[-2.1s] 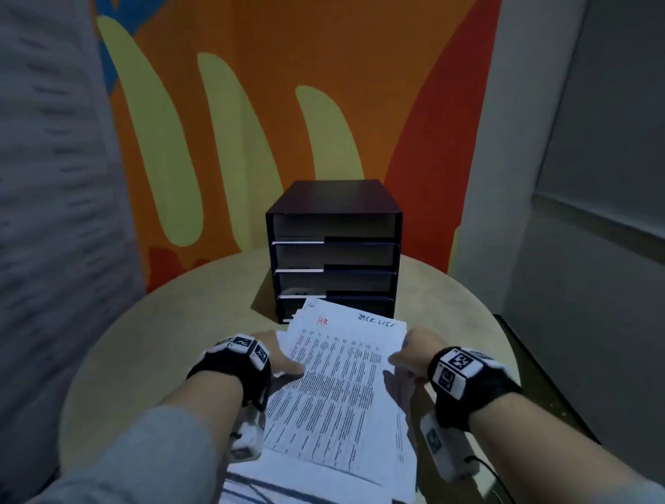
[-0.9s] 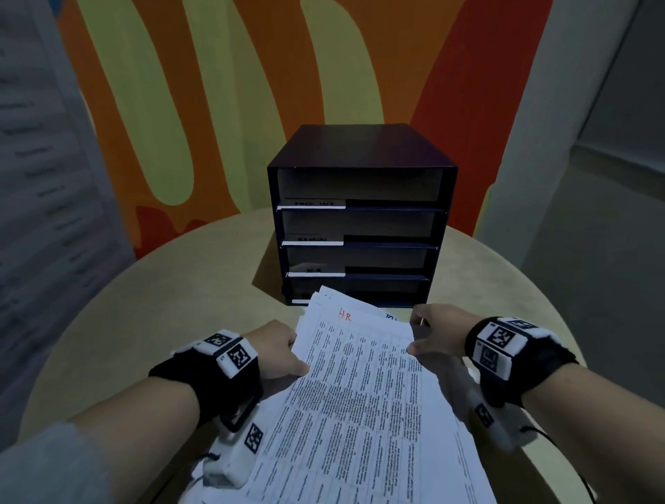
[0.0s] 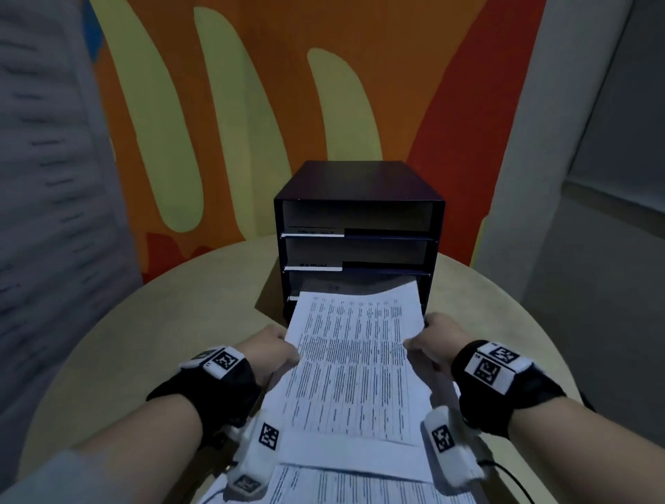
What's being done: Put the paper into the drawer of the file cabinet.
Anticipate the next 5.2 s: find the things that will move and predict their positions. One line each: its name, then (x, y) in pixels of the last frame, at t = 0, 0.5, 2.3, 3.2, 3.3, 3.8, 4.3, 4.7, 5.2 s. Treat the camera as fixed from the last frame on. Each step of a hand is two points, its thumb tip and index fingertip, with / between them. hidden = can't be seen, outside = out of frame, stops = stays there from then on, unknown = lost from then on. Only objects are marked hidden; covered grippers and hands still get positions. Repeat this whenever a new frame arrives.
printed paper marked HR in red: (351, 358) (358, 304) hidden hidden hidden hidden hidden hidden hidden
printed paper marked ADMIN: (353, 488) (353, 488) (353, 488) (353, 488) (353, 488) (353, 488) (381, 439) (380, 440) (385, 419)
left hand: (291, 358)/(294, 359) (332, 316)/(306, 286) (350, 293)/(333, 304) (349, 293)/(321, 311) (349, 293)/(324, 308) (338, 315)/(334, 294) (341, 388)/(326, 343) (334, 370)/(320, 359) (325, 325)/(317, 324)
right hand: (401, 344)/(408, 337) (398, 325)/(407, 321) (382, 296)/(384, 300) (375, 291)/(387, 303) (374, 291)/(387, 303) (389, 307)/(391, 307) (405, 382)/(411, 348) (403, 386)/(413, 349) (435, 346)/(429, 326)

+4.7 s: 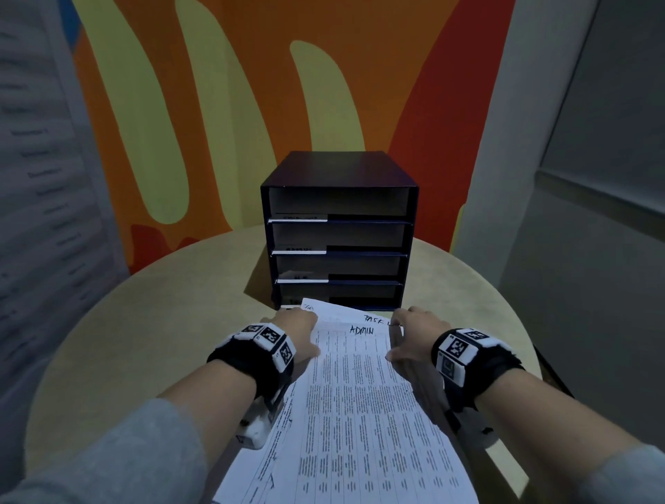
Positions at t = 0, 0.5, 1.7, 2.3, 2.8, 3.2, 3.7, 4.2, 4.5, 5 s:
printed paper marked ADMIN: (362, 401) (363, 382) (344, 329) (343, 270) (341, 262) (343, 255) (341, 246) hidden hidden hidden
left hand: (320, 344)/(306, 334) (310, 302)/(303, 301) (286, 302)/(282, 292) (304, 268)/(286, 245) (321, 308)/(331, 261) (323, 257)/(332, 242) (311, 253)/(324, 257) (314, 241)/(317, 246) (314, 244)/(311, 253) (320, 245)/(313, 260)
right hand: (383, 355)/(392, 323) (410, 318)/(405, 301) (400, 323)/(387, 318) (404, 267)/(405, 263) (394, 263)/(398, 259) (358, 264)/(350, 261) (366, 249)/(354, 245) (373, 249)/(362, 253) (367, 247)/(361, 247) (355, 246)/(361, 259)

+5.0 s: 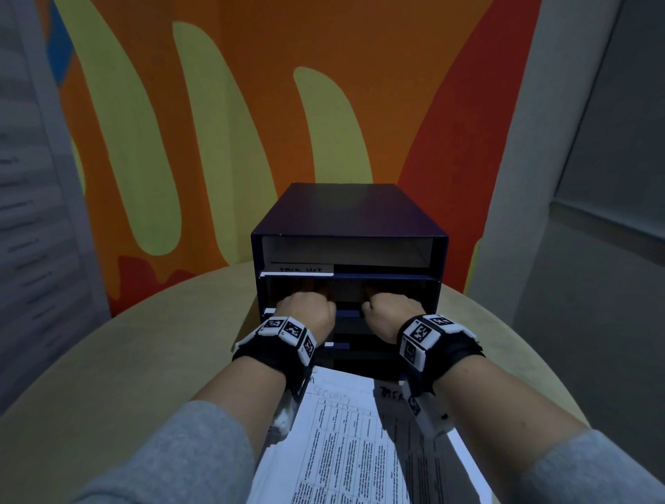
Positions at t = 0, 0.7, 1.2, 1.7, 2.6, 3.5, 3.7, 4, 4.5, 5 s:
printed paper faintly marked SECURITY: (355, 468) (355, 468) (355, 468) (355, 468) (355, 468) (365, 502) (373, 474) (364, 442) (346, 426) (340, 385)
left hand: (324, 300)/(316, 319) (331, 296)/(308, 325) (330, 300)/(306, 325) (318, 341)/(312, 304) (321, 471)/(313, 393) (317, 430)/(312, 418) (298, 390)/(297, 396) (292, 407)/(276, 360) (273, 420)/(257, 425) (272, 404)/(272, 392)
right hand: (366, 301)/(374, 317) (369, 300)/(389, 320) (367, 303)/(384, 320) (405, 323)/(393, 311) (400, 462)/(413, 404) (421, 440)/(439, 445) (424, 398)/(435, 389) (433, 420)/(438, 401) (423, 464)/(429, 417) (404, 409)/(405, 408)

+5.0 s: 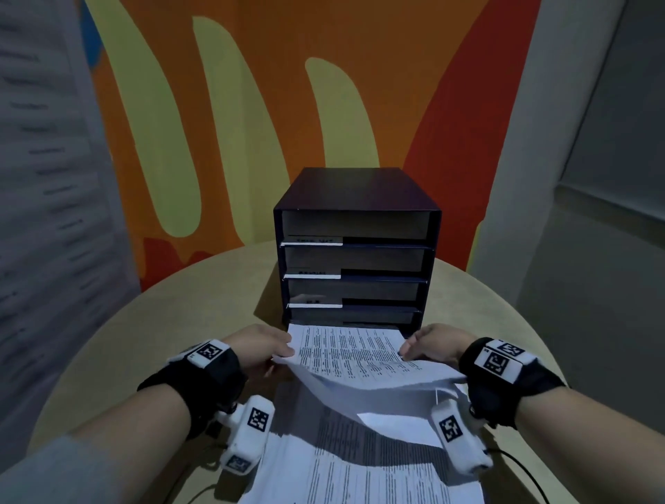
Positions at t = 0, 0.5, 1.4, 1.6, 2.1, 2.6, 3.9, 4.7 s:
printed paper faintly marked SECURITY: (348, 348) (344, 337) (347, 330) (352, 330) (351, 330) hidden hidden hidden
left hand: (291, 349)/(291, 342) (297, 327)/(294, 326) (294, 336)/(300, 326) (298, 331)/(309, 337) (308, 330)/(316, 331) (311, 335)/(312, 333) (302, 332)/(302, 338) (332, 385)/(330, 351)
right hand: (401, 355)/(402, 353) (402, 349)/(396, 334) (401, 331)/(395, 329) (388, 326)/(387, 327) (380, 339)/(384, 345) (367, 330)/(382, 338) (400, 333)/(396, 330) (435, 380)/(436, 366)

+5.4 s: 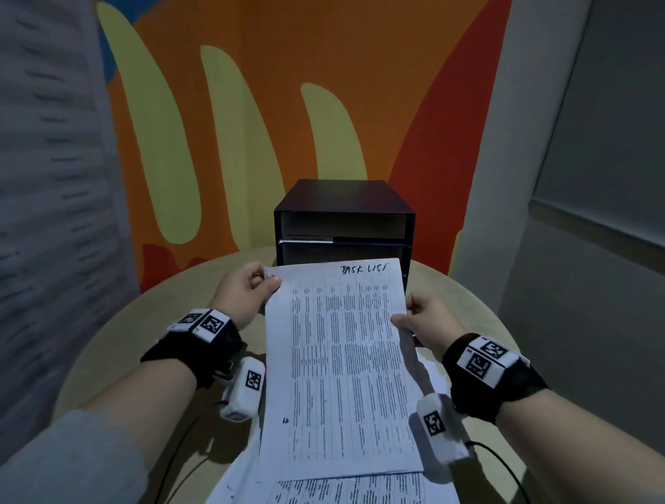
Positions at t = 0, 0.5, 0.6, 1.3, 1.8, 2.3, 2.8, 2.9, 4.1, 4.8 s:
printed paper marked TASK LIST: (338, 358) (347, 332) (349, 318) (343, 265) (347, 247) (352, 235) hidden hidden hidden hidden
left hand: (277, 278)/(267, 288) (297, 295)/(292, 270) (296, 293)/(288, 267) (320, 306)/(344, 261) (331, 267)/(347, 241) (322, 241)/(335, 237) (323, 235)/(315, 244) (320, 234)/(315, 240) (318, 251)/(315, 255) (334, 311)/(337, 295)
right hand: (392, 317)/(400, 317) (397, 307)/(390, 305) (401, 296)/(392, 295) (378, 246)/(391, 256) (358, 271)/(374, 270) (385, 245)/(378, 248) (373, 239)/(370, 241) (368, 237)/(373, 243) (380, 243)/(384, 254) (392, 295)/(390, 284)

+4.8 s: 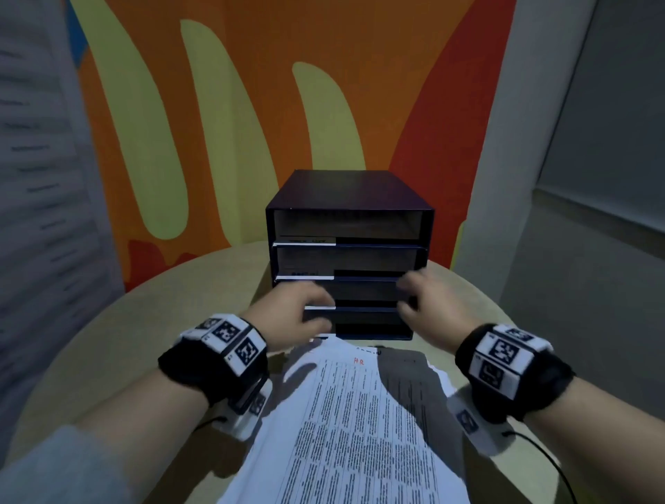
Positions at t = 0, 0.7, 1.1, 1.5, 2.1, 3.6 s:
printed paper marked HR in red: (359, 442) (359, 442) (343, 392) (344, 398) (344, 412) (348, 318)
left hand: (333, 319)/(336, 300) (328, 384)/(324, 356) (299, 301)/(301, 306) (295, 311)/(296, 315) (302, 351)/(297, 334) (338, 376)/(337, 325)
right hand: (398, 299)/(395, 286) (399, 428)/(400, 377) (408, 329)/(408, 330) (403, 340)/(407, 340) (404, 362)/(400, 364) (395, 325)/(399, 324)

